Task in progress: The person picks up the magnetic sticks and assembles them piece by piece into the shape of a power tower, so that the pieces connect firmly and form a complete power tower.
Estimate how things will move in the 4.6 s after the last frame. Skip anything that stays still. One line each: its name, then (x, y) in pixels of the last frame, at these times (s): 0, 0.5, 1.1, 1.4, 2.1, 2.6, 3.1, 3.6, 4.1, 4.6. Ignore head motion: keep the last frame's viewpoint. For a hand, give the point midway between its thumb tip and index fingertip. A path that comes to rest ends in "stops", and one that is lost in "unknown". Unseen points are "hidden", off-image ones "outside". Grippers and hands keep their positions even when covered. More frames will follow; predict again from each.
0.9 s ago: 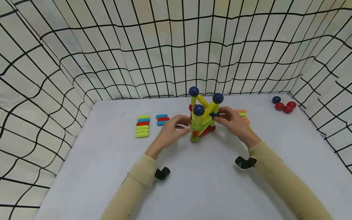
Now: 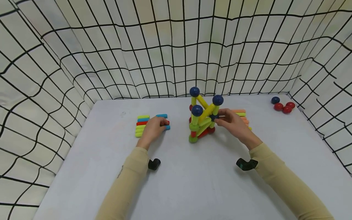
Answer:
short blue magnetic stick: (167, 128) (176, 121) (190, 101) (191, 101) (194, 100) (196, 100) (200, 95) (203, 97) stops
left hand: (161, 126) (172, 118) (181, 99) (182, 97) (184, 97) (191, 106) (182, 100) (174, 100) (163, 113) (161, 119)
right hand: (208, 116) (208, 116) (208, 117) (208, 117) (208, 116) (208, 115) (204, 124) (206, 117) (206, 112) (206, 113)

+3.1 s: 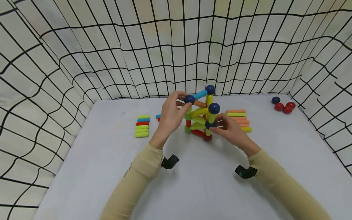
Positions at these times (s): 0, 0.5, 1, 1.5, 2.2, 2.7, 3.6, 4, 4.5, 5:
short blue magnetic stick: (200, 95) (203, 97) (203, 97) (203, 97) (203, 97) (203, 97) (203, 97) (203, 98) (210, 99) (208, 104)
short red magnetic stick: (159, 120) (164, 120) (167, 120) (166, 124) (177, 120) (186, 107) (194, 103) (194, 103) (198, 96) (201, 95)
left hand: (182, 100) (174, 100) (163, 113) (160, 119) (171, 117) (177, 103) (183, 102) (190, 109) (179, 101) (171, 97)
right hand: (204, 124) (206, 117) (206, 112) (206, 113) (205, 114) (205, 114) (205, 114) (205, 114) (205, 123) (206, 121)

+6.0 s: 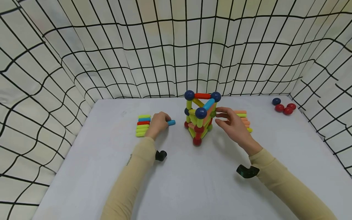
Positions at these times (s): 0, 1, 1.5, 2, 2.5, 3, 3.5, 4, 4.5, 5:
short blue magnetic stick: (171, 123) (186, 111) (189, 104) (190, 104) (193, 102) (193, 102) (194, 102) (193, 99) stops
left hand: (163, 122) (178, 110) (181, 103) (181, 104) (184, 101) (185, 101) (185, 103) (184, 107) (176, 108) (140, 131)

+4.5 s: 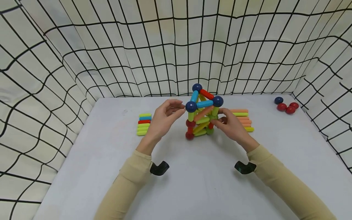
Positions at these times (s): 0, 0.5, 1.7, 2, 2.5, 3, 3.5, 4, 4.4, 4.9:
magnetic stick and ball tower: (202, 114) (202, 114) (202, 114) (202, 114) (202, 114) (194, 116) (193, 116) (195, 114) stops
short blue magnetic stick: (205, 104) (205, 104) (205, 104) (205, 104) (205, 104) (205, 102) (205, 99) (203, 96) stops
short red magnetic stick: (207, 95) (207, 95) (207, 95) (207, 95) (206, 95) (194, 95) (192, 95) stops
short blue magnetic stick: (194, 97) (194, 97) (194, 97) (194, 97) (196, 96) (190, 105) (190, 105) (195, 104) stops
short lime green magnetic stick: (142, 133) (145, 133) (181, 102) (191, 97) (191, 97) (202, 103) (204, 101) (211, 97) stops
left hand: (176, 108) (141, 130) (174, 104) (183, 98) (184, 103) (171, 101) (172, 99) (157, 114) (138, 128) (137, 135)
right hand: (206, 116) (206, 116) (206, 116) (206, 116) (206, 115) (202, 115) (195, 126) (201, 123) stops

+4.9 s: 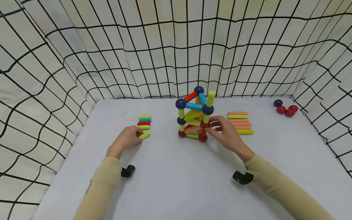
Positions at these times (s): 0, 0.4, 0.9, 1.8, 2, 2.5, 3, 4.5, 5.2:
short blue magnetic stick: (203, 98) (203, 98) (203, 98) (199, 96) (192, 94) (192, 94) (189, 97) stops
short red magnetic stick: (190, 97) (190, 97) (190, 97) (189, 98) (185, 100) (186, 103) (189, 107) stops
short blue magnetic stick: (194, 106) (194, 106) (194, 106) (199, 106) (200, 102) (201, 102) (200, 99) stops
short lime green magnetic stick: (211, 99) (211, 99) (211, 99) (213, 90) (207, 84) (206, 84) (201, 82) stops
short lime green magnetic stick: (144, 136) (158, 131) (171, 93) (185, 101) (193, 102) (195, 103) (203, 104) stops
short lime green magnetic stick: (144, 127) (144, 127) (144, 127) (144, 127) (144, 127) (144, 127) hidden (162, 99) (175, 92)
left hand: (136, 137) (150, 131) (166, 95) (178, 107) (178, 108) (171, 97) (166, 103) (157, 100) (171, 95)

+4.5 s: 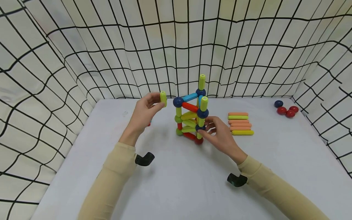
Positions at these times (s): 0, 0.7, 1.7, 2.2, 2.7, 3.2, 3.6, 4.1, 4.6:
short blue magnetic stick: (190, 97) (190, 97) (185, 102) (185, 105) (185, 106) (189, 111) stops
short red magnetic stick: (190, 107) (190, 107) (200, 104) stops
short blue magnetic stick: (200, 99) (200, 99) (191, 96) (191, 96) (190, 97) (191, 100) stops
short lime green magnetic stick: (202, 82) (202, 82) (177, 86) (177, 86) (176, 89) (177, 94) stops
short lime green magnetic stick: (204, 104) (204, 104) (207, 86) (207, 86) (206, 86) stops
short lime green magnetic stick: (163, 99) (176, 91) (194, 105) (193, 105) (196, 106) (202, 109) stops
red magnetic ball: (290, 114) (290, 114) (290, 114) (290, 114) (290, 113) (289, 115) (271, 98) (224, 76) (206, 75)
left hand: (158, 100) (172, 95) (182, 111) (166, 93) (171, 97) stops
right hand: (195, 126) (195, 126) (229, 105) (288, 114) (284, 113) (280, 113) (262, 94) (218, 76) (201, 75)

